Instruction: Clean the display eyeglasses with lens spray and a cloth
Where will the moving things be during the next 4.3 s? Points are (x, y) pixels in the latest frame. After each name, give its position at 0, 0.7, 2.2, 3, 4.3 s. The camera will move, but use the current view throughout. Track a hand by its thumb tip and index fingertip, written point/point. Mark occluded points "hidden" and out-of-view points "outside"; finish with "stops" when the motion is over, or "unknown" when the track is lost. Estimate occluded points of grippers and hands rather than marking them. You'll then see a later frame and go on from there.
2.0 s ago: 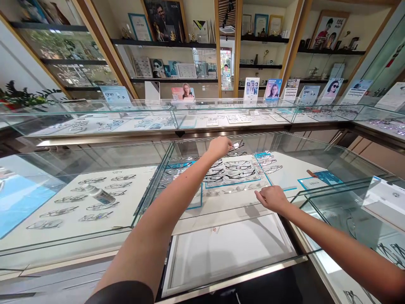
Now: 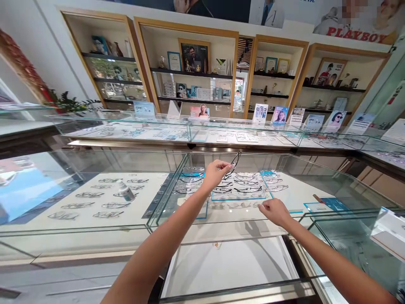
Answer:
thin black-framed eyeglasses: (234, 164) (219, 184) (221, 186) (223, 185) (233, 189)
left hand: (232, 166)/(232, 169) (218, 187)/(219, 188) (222, 189)/(221, 191) (216, 184)/(214, 187) (141, 189)/(129, 192)
right hand: (259, 204)/(269, 214) (225, 192)/(229, 201) (225, 197)/(218, 187) (230, 191)/(230, 193) (224, 195)/(219, 194)

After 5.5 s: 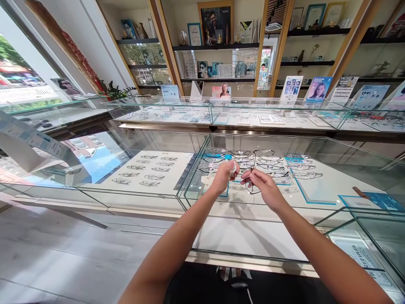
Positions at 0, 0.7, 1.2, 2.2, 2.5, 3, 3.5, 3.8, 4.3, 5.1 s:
thin black-framed eyeglasses: (252, 172) (253, 172) (261, 165) (257, 168) (256, 168) (256, 170) (256, 172) stops
small white lens spray bottle: (233, 170) (233, 172) (233, 170) (158, 167) stops
beige cleaning cloth: (208, 180) (208, 180) (208, 180) (208, 180) (208, 180) (219, 182) (215, 180) (216, 186) (248, 182) (261, 175)
left hand: (234, 159)/(237, 174) (241, 165)/(235, 178) (240, 166)/(234, 176) (167, 169)/(157, 164) (163, 171)/(149, 165) (213, 183)/(216, 182) (210, 161)/(209, 166) (222, 148)/(215, 156) (245, 148)/(235, 157) (254, 159)/(243, 156)
right hand: (249, 174)/(244, 181) (250, 173)/(243, 179) (258, 167)/(252, 172) (255, 169)/(249, 174) (255, 169)/(250, 174) (256, 170)/(250, 175) (254, 172)/(248, 177) (253, 173)/(246, 179) (251, 177)/(244, 183) (251, 175)/(245, 183)

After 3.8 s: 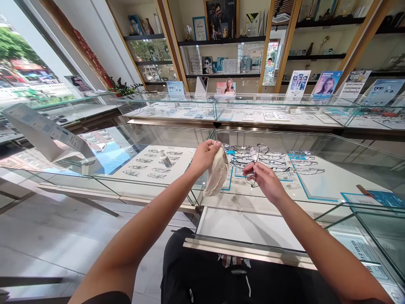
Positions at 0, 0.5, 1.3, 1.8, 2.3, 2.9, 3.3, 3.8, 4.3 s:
thin black-framed eyeglasses: (256, 165) (253, 166) (253, 165) (253, 170) (249, 169) (247, 170) (251, 158) (261, 127) (266, 133)
beige cleaning cloth: (217, 171) (241, 167) (253, 163) (257, 157) (243, 157) (240, 159) (254, 148) (266, 111) (275, 112)
left hand: (224, 142)/(218, 150) (246, 141)/(237, 150) (254, 152)/(244, 149) (256, 158)/(252, 165) (248, 151)/(248, 164) (248, 156)/(245, 165) (255, 152)/(251, 147) (269, 109)/(257, 114) (269, 117)/(265, 122)
right hand: (253, 165)/(247, 171) (251, 169)/(244, 175) (251, 167)/(245, 175) (253, 169)/(249, 178) (249, 172)/(243, 181) (246, 171)/(240, 178) (253, 158)/(249, 163) (260, 129)/(252, 138) (264, 139)/(257, 148)

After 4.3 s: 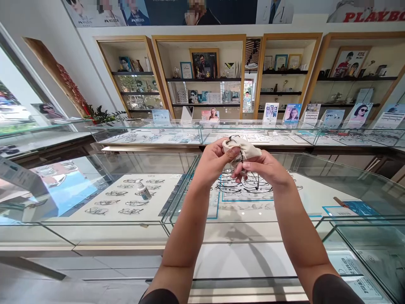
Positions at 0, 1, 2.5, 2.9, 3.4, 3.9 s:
thin black-framed eyeglasses: (242, 161) (241, 170) (253, 147) (254, 146) (256, 149) (255, 150)
beige cleaning cloth: (242, 149) (240, 158) (247, 173) (252, 176) (255, 178) (251, 176)
left hand: (242, 150)/(241, 152) (246, 165)/(240, 164) (254, 160)/(249, 167) (258, 170)/(253, 174) (258, 173)/(255, 174) (255, 167)/(248, 179)
right hand: (241, 167)/(237, 175) (241, 176)/(237, 183) (250, 152)/(239, 155) (254, 151)/(245, 153) (258, 156)/(247, 157) (257, 156)/(248, 158)

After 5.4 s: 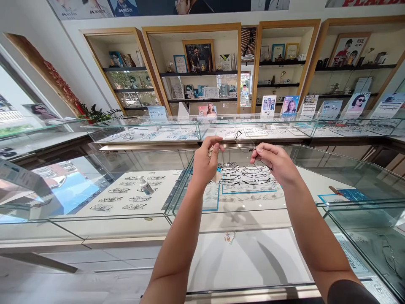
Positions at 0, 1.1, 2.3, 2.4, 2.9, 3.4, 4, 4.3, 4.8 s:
thin black-framed eyeglasses: (239, 145) (241, 148) (238, 140) stops
left hand: (219, 144)/(223, 145) (240, 156)/(223, 138) (235, 147)/(215, 135) (234, 147)/(212, 134) (229, 146)/(209, 133) (229, 147)/(207, 135) (228, 147)/(210, 132) (228, 147)/(209, 135) (233, 147)/(212, 137)
right hand: (257, 148)/(255, 156) (259, 152)/(260, 140) (252, 148)/(262, 134) (251, 148)/(262, 134) (253, 150)/(261, 134) (253, 149)/(258, 132) stops

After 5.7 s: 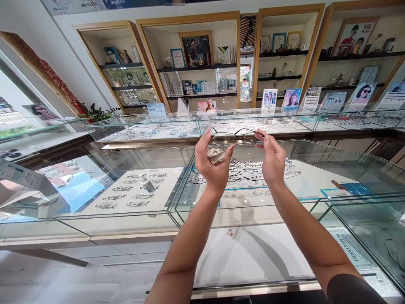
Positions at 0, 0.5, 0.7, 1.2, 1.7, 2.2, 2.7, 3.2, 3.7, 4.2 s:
thin black-framed eyeglasses: (235, 136) (235, 138) (238, 139) (236, 138) (241, 144) (245, 151) (247, 147) (247, 151) hidden hidden
beige cleaning cloth: (216, 155) (215, 153) (217, 153) (217, 152) (228, 154) (227, 153) (212, 153) (173, 188) (172, 189) (174, 184)
left hand: (234, 146)/(211, 134) (232, 141)/(215, 131) (233, 143)/(220, 136) (237, 144)/(218, 135) (245, 151)/(235, 135) (248, 154)/(230, 133) (224, 152)/(219, 148) (179, 187)/(175, 193) (177, 188)/(174, 195) (178, 184)/(173, 185)
right hand: (266, 137)/(256, 131) (261, 136)/(254, 134) (262, 133)/(253, 139) (265, 134)/(256, 133) (254, 147)/(252, 148) (249, 151)/(248, 155) (248, 146)/(251, 146) (250, 143)/(249, 145) unknown

